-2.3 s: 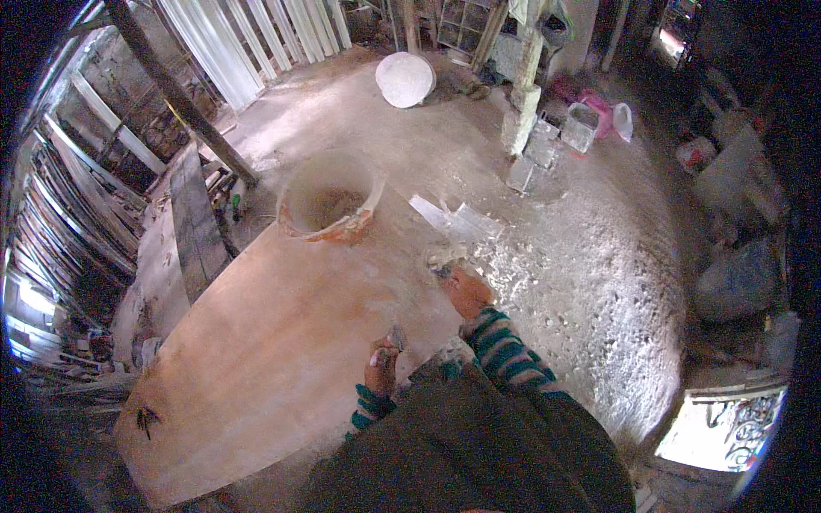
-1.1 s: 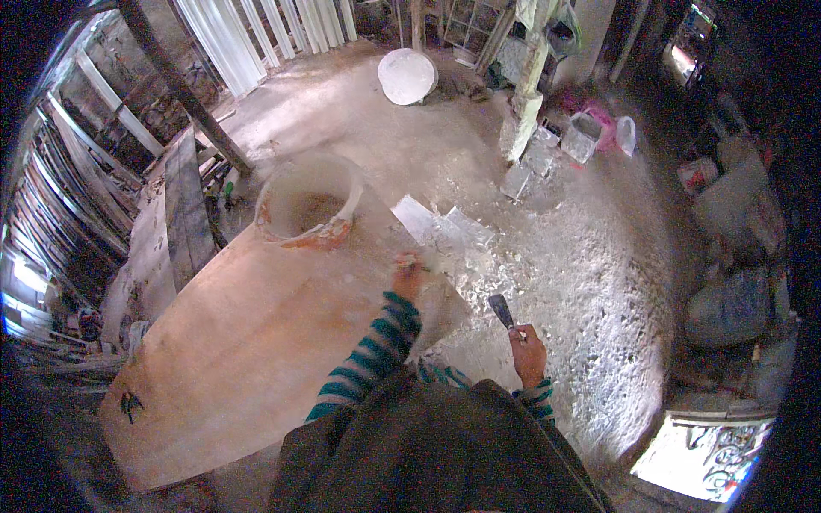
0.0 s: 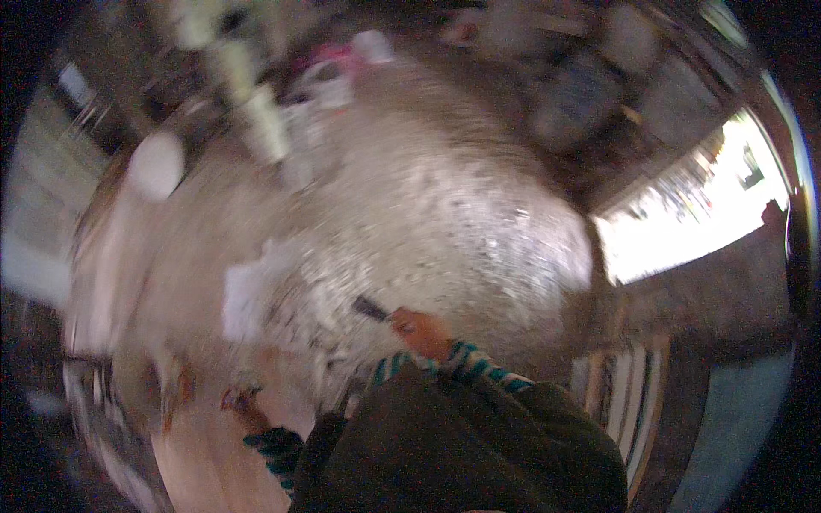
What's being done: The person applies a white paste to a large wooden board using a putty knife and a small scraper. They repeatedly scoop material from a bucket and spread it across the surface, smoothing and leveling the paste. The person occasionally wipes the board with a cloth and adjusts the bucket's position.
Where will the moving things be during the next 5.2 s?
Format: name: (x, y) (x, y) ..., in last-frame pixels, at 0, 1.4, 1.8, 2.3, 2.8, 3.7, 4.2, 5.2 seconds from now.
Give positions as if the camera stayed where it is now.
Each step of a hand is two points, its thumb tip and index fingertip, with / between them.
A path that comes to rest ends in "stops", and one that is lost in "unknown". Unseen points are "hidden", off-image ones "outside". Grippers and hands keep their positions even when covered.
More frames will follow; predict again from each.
metal putty knife: (378, 313) (329, 355) (331, 364) (377, 377) (360, 337) (346, 286) (342, 294) (330, 318)
small paint brush: (242, 392) (309, 418) (292, 471) (313, 421) (302, 404) (309, 326) (257, 459) (240, 329)
left hand: (235, 393)/(236, 391) (318, 420)/(310, 414) (300, 471)/(300, 465) (318, 425)/(309, 420) (308, 411)/(297, 405) (312, 325)/(305, 320) (260, 456)/(253, 457) (243, 328)/(236, 326)
right hand: (395, 327)/(395, 319) (350, 356)/(349, 345) (351, 365)/(351, 355) (400, 381)/(398, 369) (381, 333)/(380, 323) (365, 279)/(364, 274) (359, 289)/(359, 282) (348, 321)/(352, 310)

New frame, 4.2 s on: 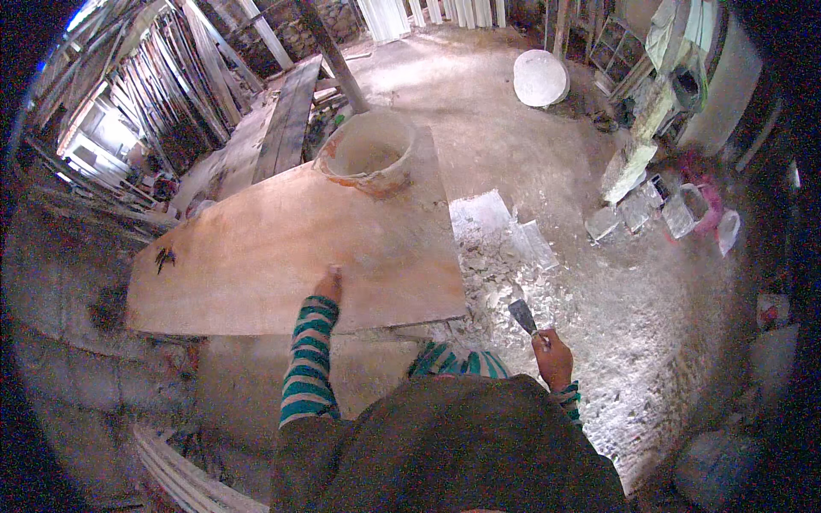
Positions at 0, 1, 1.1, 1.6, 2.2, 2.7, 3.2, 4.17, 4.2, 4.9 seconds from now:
metal putty knife: (527, 322) (503, 318) (503, 313) (501, 316) (494, 309) (490, 305) (458, 297) (441, 294) (442, 294) (487, 303)
small paint brush: (336, 269) (459, 231) (489, 243) (395, 232) (349, 214) (350, 197) (279, 300) (338, 278) (343, 276) (413, 255)
plaster-coated orange bucket: (367, 153) (367, 153) (367, 153) (367, 153) (367, 153) (378, 158) (291, 241) (249, 279) stops
left hand: (340, 272)/(337, 266) (463, 234)/(461, 225) (485, 243)/(483, 236) (396, 237)/(400, 235) (357, 203)/(363, 205) (347, 181)/(353, 189) (267, 281)/(274, 282) (345, 289)/(339, 275) (350, 285)/(343, 271) (419, 257)/(423, 255)
right hand: (537, 337)/(541, 335) (505, 336)/(516, 337) (505, 335)/(516, 335) (502, 334)/(514, 334) (497, 326)/(507, 324) (495, 324)/(505, 323) (465, 315)/(476, 310) (450, 307)/(460, 304) (452, 309)/(462, 308) (491, 323)/(501, 321)

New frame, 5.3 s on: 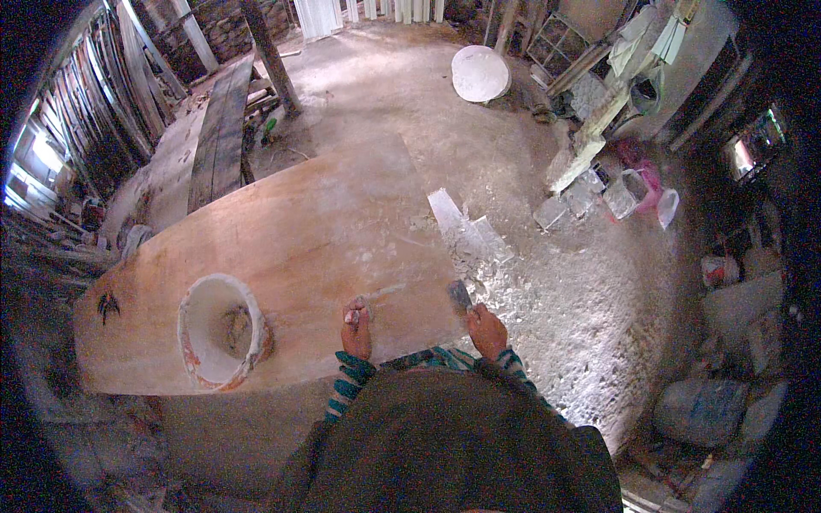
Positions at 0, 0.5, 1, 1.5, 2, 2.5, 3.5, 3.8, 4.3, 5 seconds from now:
metal putty knife: (463, 300) (457, 307) (455, 305) (454, 301) (434, 278) (439, 289) (426, 306) (410, 291) (441, 285) (428, 284)
small paint brush: (354, 313) (350, 319) (365, 306) (370, 309) (371, 325) (376, 328) (385, 329) (375, 327) (346, 337) (342, 339)
left hand: (363, 311)/(363, 307) (353, 320)/(352, 319) (372, 333)/(370, 321) (389, 355)/(392, 340) (386, 353)/(398, 335) (398, 350)/(400, 328) (404, 359)/(410, 339) (397, 353)/(398, 335) (349, 350)/(343, 341) (345, 350)/(338, 342)
right hand: (468, 315)/(474, 313) (464, 322)/(471, 320) (464, 318)/(471, 314) (465, 317)/(469, 312) (447, 288)/(452, 285) (452, 298)/(455, 292) (442, 316)/(447, 314) (424, 301)/(428, 294) (460, 290)/(463, 284) (445, 286)/(445, 279)

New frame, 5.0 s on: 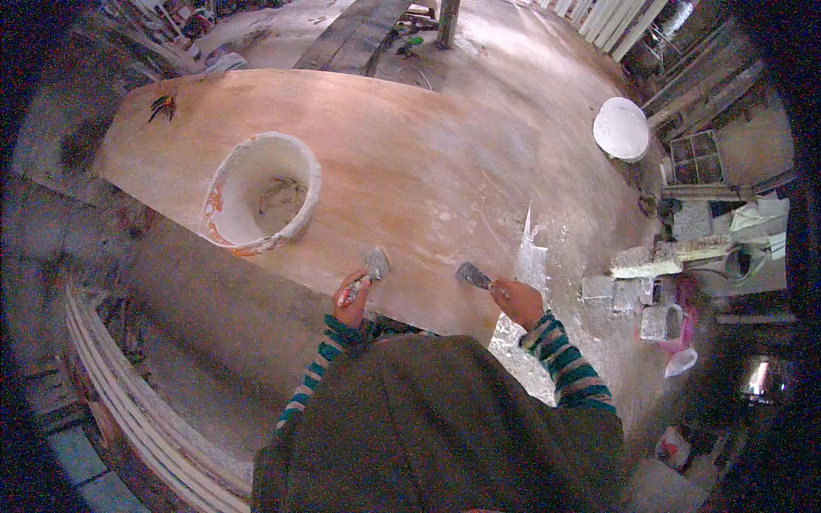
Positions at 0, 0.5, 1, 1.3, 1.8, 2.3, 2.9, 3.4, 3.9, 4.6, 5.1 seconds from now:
metal putty knife: (478, 278) (468, 270) (456, 265) (446, 263) (433, 252) (436, 266) (449, 271) (445, 277) (437, 270) (431, 264) (440, 274)
small paint brush: (369, 272) (373, 271) (371, 269) (372, 270) (372, 269) (359, 249) stops
left hand: (365, 283)/(364, 272) (368, 281)/(367, 272) (370, 280)/(368, 270) (372, 280)/(370, 269) (370, 278)/(369, 266) (362, 252)/(363, 243) (369, 255)/(369, 246) stops
right hand: (492, 291)/(495, 285) (485, 286)/(488, 280) (473, 278)/(475, 272) (465, 277)/(468, 271) (446, 264)/(452, 259) (442, 278)/(448, 271) (461, 283)/(465, 281) (457, 291)/(463, 288) (448, 289)/(454, 285) (442, 286)/(449, 281) (449, 292)/(453, 288)

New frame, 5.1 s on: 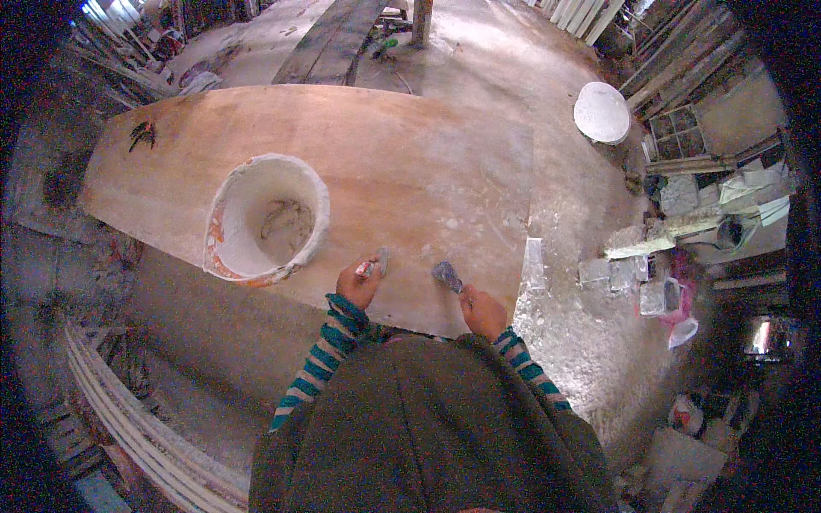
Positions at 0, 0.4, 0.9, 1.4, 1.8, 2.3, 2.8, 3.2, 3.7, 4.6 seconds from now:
metal putty knife: (452, 280) (450, 279) (437, 258) (483, 245) (486, 247) (487, 262) (488, 247) (489, 241) (487, 231) (476, 228)
right hand: (463, 297)/(466, 291) (460, 297)/(463, 291) (448, 279)/(452, 274) (490, 263)/(493, 264) (494, 262)/(498, 262) (494, 276)/(498, 275) (494, 264)/(498, 263) (495, 261)/(499, 261) (493, 248)/(497, 248) (483, 243)/(488, 242)

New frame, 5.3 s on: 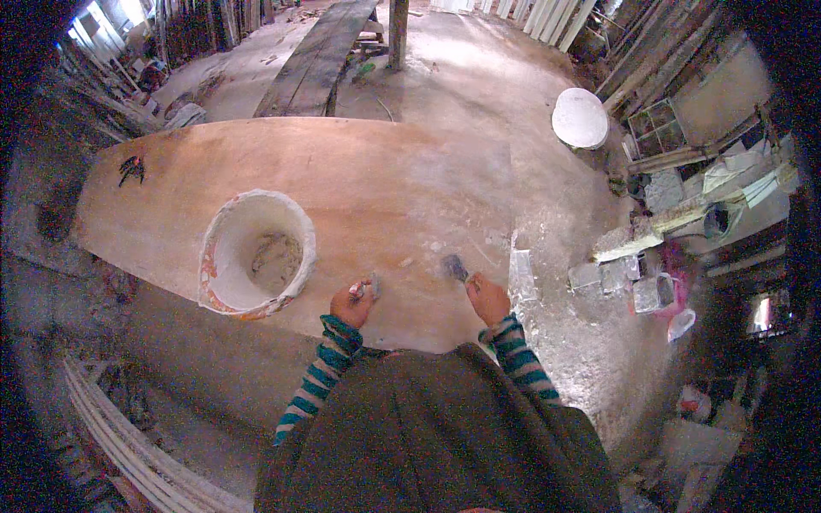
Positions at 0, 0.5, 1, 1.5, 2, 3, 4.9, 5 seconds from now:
metal putty knife: (458, 271) (445, 254) (441, 264) (439, 267) (446, 262) (437, 263) (445, 235) (445, 218)
small paint brush: (368, 287) (368, 289) (371, 288) (369, 289) (369, 290) (368, 291) (389, 247) (390, 240)
left hand: (372, 290)/(372, 285) (370, 293)/(368, 287) (373, 294)/(370, 286) (375, 292)/(373, 285) (373, 292)/(372, 285) (371, 293)/(371, 288) (393, 254)/(392, 243) (394, 248)/(394, 238)
right hand: (470, 284)/(475, 282) (451, 263)/(456, 262) (449, 273)/(455, 270) (447, 279)/(453, 278) (455, 275)/(460, 272) (444, 272)/(448, 269) (452, 253)/(456, 255) (451, 236)/(455, 239)

